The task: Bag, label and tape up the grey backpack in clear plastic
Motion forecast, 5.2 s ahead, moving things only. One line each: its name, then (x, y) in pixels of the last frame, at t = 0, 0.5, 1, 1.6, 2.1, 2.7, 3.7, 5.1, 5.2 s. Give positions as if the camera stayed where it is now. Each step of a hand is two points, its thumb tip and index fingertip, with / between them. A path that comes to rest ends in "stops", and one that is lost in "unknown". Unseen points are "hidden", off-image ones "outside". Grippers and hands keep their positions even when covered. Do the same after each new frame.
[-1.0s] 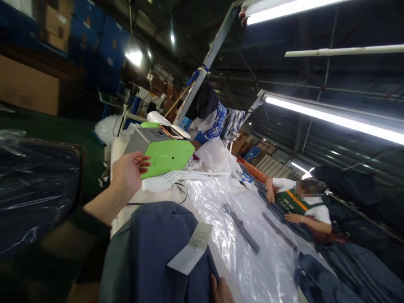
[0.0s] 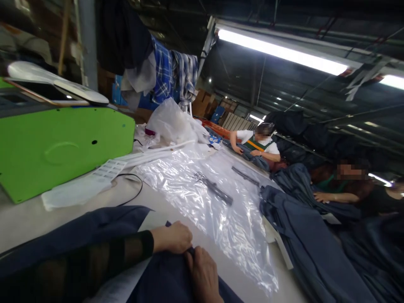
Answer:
grey backpack: (136, 269) (106, 296) outside outside outside outside (130, 285) (127, 286) (132, 277)
white paper hang tag: (136, 265) (144, 272) (136, 264) (127, 256) (145, 263) hidden hidden hidden hidden
left hand: (189, 244)/(185, 242) (132, 246)/(132, 247) unknown

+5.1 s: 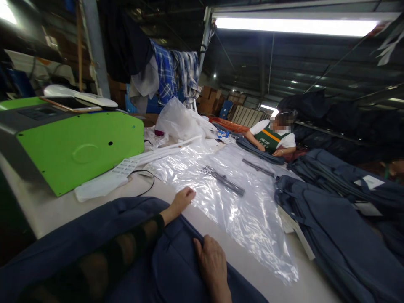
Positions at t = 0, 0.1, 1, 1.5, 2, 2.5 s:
grey backpack: (145, 265) (148, 257) (151, 220) (167, 214) (169, 214) (152, 213)
clear plastic bag: (226, 195) (226, 195) (226, 195) (211, 190) stops
left hand: (195, 192)/(193, 195) (208, 228)/(201, 227) (201, 239)/(202, 240) (199, 234)/(201, 238) (199, 234)/(201, 237) (204, 231)/(209, 221)

